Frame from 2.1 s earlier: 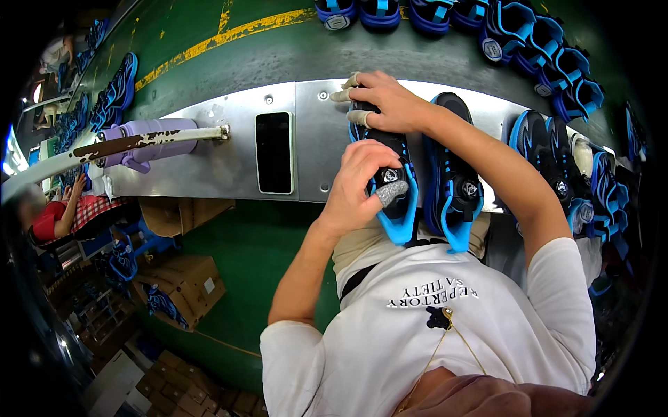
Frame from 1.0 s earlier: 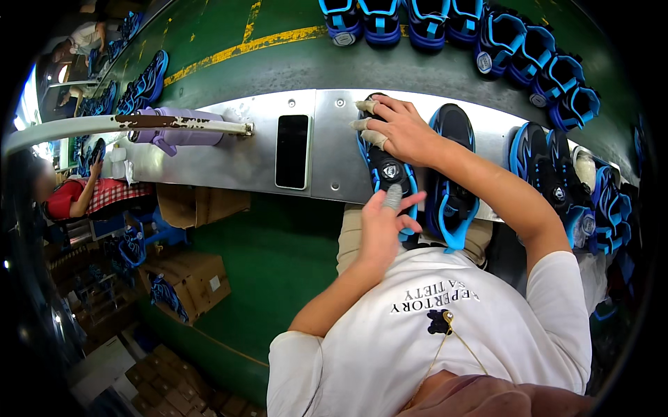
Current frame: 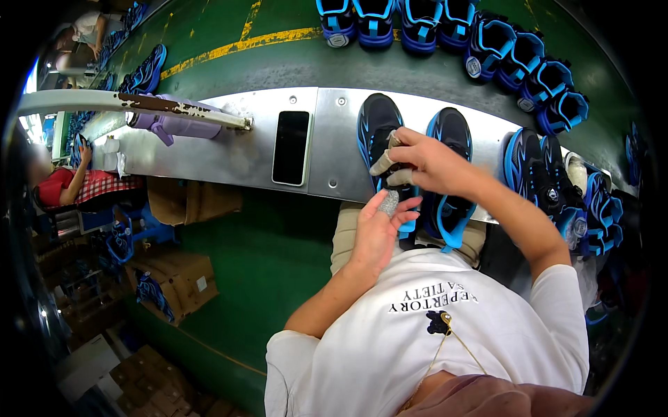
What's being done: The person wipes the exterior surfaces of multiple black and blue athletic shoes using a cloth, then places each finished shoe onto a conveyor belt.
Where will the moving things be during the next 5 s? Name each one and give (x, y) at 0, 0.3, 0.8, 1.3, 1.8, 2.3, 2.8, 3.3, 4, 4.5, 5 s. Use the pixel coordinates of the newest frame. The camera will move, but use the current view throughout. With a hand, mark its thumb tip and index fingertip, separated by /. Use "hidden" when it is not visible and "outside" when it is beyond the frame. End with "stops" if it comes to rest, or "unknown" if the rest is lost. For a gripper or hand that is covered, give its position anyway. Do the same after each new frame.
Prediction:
black and blue athletic shoe: (386, 162) (388, 161) (393, 164) (394, 133) outside (251, 25) stops
black and blue athletic shoe: (450, 177) (450, 177) (450, 177) (447, 174) (279, 8) (284, 18) stops
black and blue athletic shoe: (335, 19) (335, 19) (335, 19) (335, 19) (335, 19) outside (404, 151) (425, 164) (419, 162) stops
black and blue athletic shoe: (375, 20) (375, 20) (375, 20) (375, 20) (375, 20) (370, 6) (450, 150) (453, 159) (464, 162) (452, 162) (451, 161)
black and blue athletic shoe: (420, 23) (420, 23) (420, 23) (424, 6) (474, 34) (489, 39) stops
black and blue athletic shoe: (456, 21) (456, 21) (456, 21) outside (508, 31) (521, 47) stops
black and blue athletic shoe: (487, 47) (487, 47) (487, 47) (487, 47) (536, 44) (549, 63) stops
black and blue athletic shoe: (520, 59) (520, 59) (520, 59) (520, 59) (560, 58) (570, 74) stops
black and blue athletic shoe: (544, 83) (544, 83) (544, 83) (544, 83) (579, 78) (587, 93) stops
left hand: (394, 199)/(402, 188) (403, 211)/(412, 204) (393, 219)/(406, 203) (419, 185)/(418, 193) (267, 17)/(263, 30) (336, 28)/(327, 19) (410, 227)/(405, 214) (398, 168)/(411, 141) (416, 179)/(427, 172) (408, 185)/(426, 171) (411, 191)/(430, 170)
right hand: (395, 183)/(380, 169) (402, 156)/(393, 143) (379, 128)/(365, 111) (405, 46)/(422, 28) (486, 76)/(496, 61) (364, 31)/(356, 9) (470, 217)/(454, 199) (461, 161)/(457, 137) (465, 167)/(461, 141) (477, 192)/(460, 168) (458, 194)/(451, 176)

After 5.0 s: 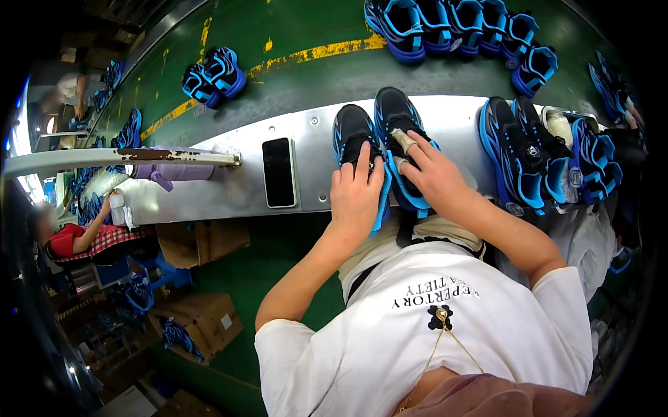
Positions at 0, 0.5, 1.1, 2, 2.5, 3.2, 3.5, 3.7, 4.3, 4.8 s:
left hand: (368, 186)/(380, 163) (363, 174)/(372, 160) (363, 182)/(379, 164) (424, 182)/(430, 174) (425, 189)/(433, 176) (426, 189)/(434, 173) (429, 187)/(438, 176) stops
right hand: (415, 177)/(403, 162) (419, 161)/(403, 145) (423, 164)/(407, 145) (422, 159)/(406, 148) (424, 162)/(412, 147) (432, 166)/(414, 148) (427, 172)/(414, 154) stops

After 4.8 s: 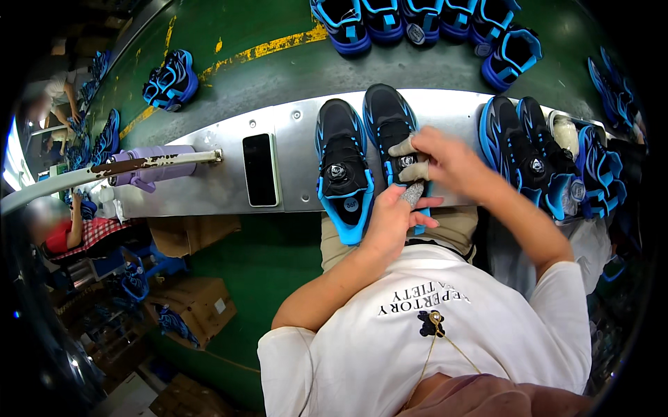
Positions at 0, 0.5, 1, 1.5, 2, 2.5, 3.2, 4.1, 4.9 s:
left hand: (414, 194)/(425, 180) (419, 200)/(431, 197) (352, 187)/(355, 166) (348, 195)/(366, 175) (343, 190)/(352, 157) (355, 192)/(352, 158) (352, 190)/(350, 173) (363, 191)/(353, 174) (345, 187)/(348, 173)
right hand: (410, 176)/(399, 155) (413, 157)/(408, 140) (315, 134)/(310, 107) (318, 135)/(312, 112) stops

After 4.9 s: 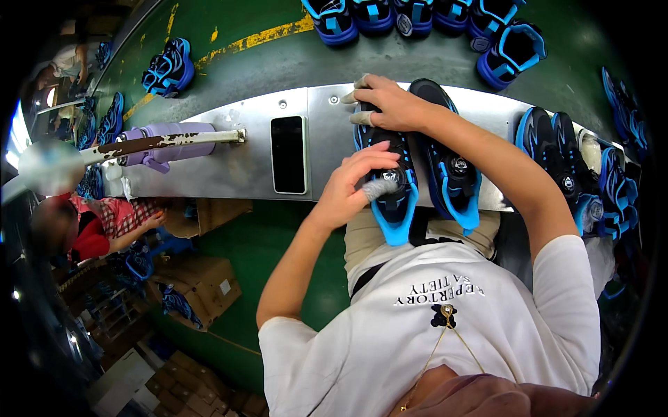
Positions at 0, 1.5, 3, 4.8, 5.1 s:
black and blue athletic shoe: (387, 170) (380, 174) (400, 99) (319, 36) (319, 36)
black and blue athletic shoe: (449, 157) (449, 157) (460, 109) (365, 32) (365, 32)
black and blue athletic shoe: (332, 19) (332, 19) (332, 19) (421, 207) (410, 180)
black and blue athletic shoe: (374, 15) (374, 15) (460, 18) (470, 190) (463, 175)
black and blue athletic shoe: (413, 16) (413, 16) (490, 1) (481, 35) (481, 35)
black and blue athletic shoe: (452, 15) (452, 15) outside (536, 26) (536, 26)
black and blue athletic shoe: (492, 20) (492, 20) (541, 4) (559, 31) (559, 31)
black and blue athletic shoe: (511, 54) (511, 54) (538, 71) (548, 117) (548, 117)
left hand: (386, 182)/(391, 168) (376, 211)/(389, 202) (455, 159)/(451, 135) (390, 178)/(397, 147) (395, 169)/(413, 148)
right hand: (359, 121)/(348, 96) (400, 187)/(375, 167) (495, 55)/(497, 35) (489, 176)/(470, 140) (471, 169)/(455, 148)

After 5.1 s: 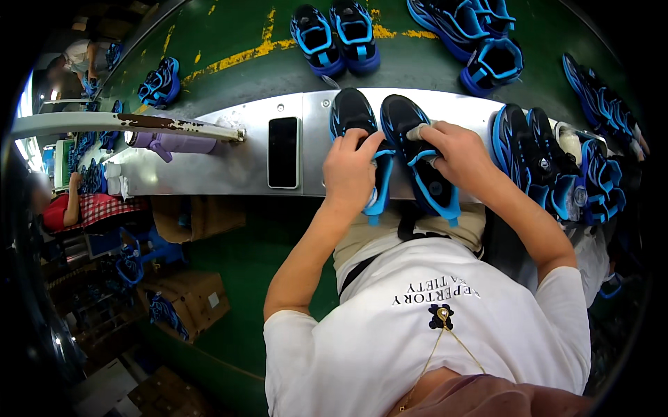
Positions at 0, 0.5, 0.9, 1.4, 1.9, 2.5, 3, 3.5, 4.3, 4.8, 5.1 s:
black and blue athletic shoe: (420, 154) (410, 157) (409, 163) (411, 161) (410, 163) (409, 159) stops
left hand: (363, 162)/(378, 141) (368, 174)/(382, 160) (364, 173)/(379, 157) (391, 193)/(380, 167) (380, 188)/(373, 148) (353, 173)/(365, 149) (350, 188)/(377, 161) (355, 181)/(378, 157) (415, 215)/(426, 206) (418, 203)/(430, 196) (420, 205)/(432, 198)
right hand: (436, 160)/(417, 138) (419, 175)/(405, 153) (427, 174)/(409, 141) (404, 168)/(394, 129) (427, 180)/(403, 149) (423, 183)/(405, 156) (427, 183)/(414, 165) (430, 178)/(418, 159) (428, 185)/(421, 167) (431, 180)/(392, 155) (423, 180)/(384, 153)

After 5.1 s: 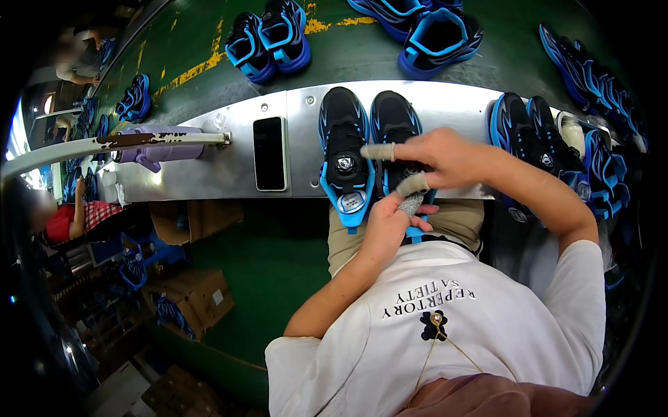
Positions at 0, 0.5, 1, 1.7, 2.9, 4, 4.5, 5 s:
left hand: (411, 204)/(424, 197) (414, 207)/(427, 195) (413, 211)/(428, 195) (414, 207)/(429, 196) (406, 186)/(398, 167) (348, 175)/(358, 145) (353, 177)/(361, 146) (343, 204)/(351, 195)
right hand: (412, 181)/(368, 155) (408, 189)/(366, 165) (409, 187)/(368, 161) (407, 189)/(369, 161) (413, 187)/(406, 132) (388, 125)/(379, 104) (328, 114)/(317, 91) (335, 110)/(323, 96)

